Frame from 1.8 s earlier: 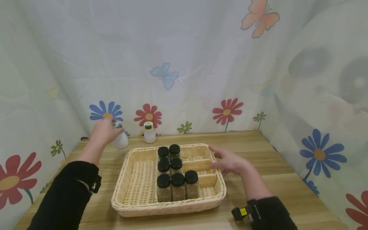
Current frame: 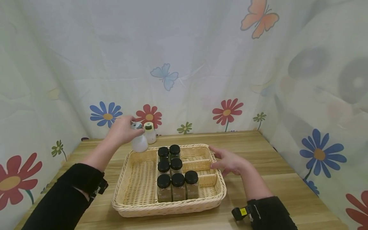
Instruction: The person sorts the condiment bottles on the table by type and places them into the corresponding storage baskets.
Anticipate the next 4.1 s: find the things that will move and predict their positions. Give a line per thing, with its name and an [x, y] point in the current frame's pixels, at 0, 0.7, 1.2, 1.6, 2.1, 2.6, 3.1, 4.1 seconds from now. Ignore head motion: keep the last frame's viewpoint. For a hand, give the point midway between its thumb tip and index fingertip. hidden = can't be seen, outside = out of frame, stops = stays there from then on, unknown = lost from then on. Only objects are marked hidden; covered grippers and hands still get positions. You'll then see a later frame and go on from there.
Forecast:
white shaker bottle with blue lid: [139, 138] [145, 145] [146, 148] [148, 152] [149, 155] [149, 158] stops
left hand: [144, 126] [152, 133] [153, 137] [155, 143] [156, 146] [156, 149] [157, 150] [149, 131]

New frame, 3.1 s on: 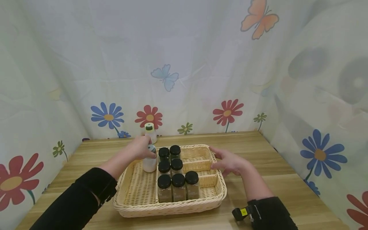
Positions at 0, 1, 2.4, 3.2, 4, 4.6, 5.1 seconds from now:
white shaker bottle with green lid: [151, 133] [151, 133] [149, 134] [139, 140] [132, 146] [127, 147] [125, 145]
left hand: [158, 150] [149, 132] [152, 129] [145, 135] [137, 140] [132, 140] [129, 137]

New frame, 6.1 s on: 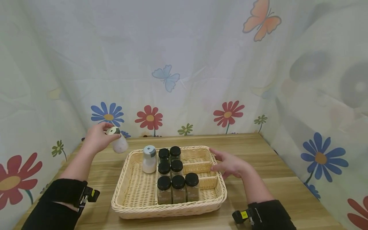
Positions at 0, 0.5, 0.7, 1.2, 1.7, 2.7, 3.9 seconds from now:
white shaker bottle with green lid: [118, 141] [116, 140] [118, 140] [123, 144] [129, 149] [143, 165] hidden
left hand: [122, 130] [121, 129] [123, 129] [129, 131] [136, 137] [149, 155] unknown

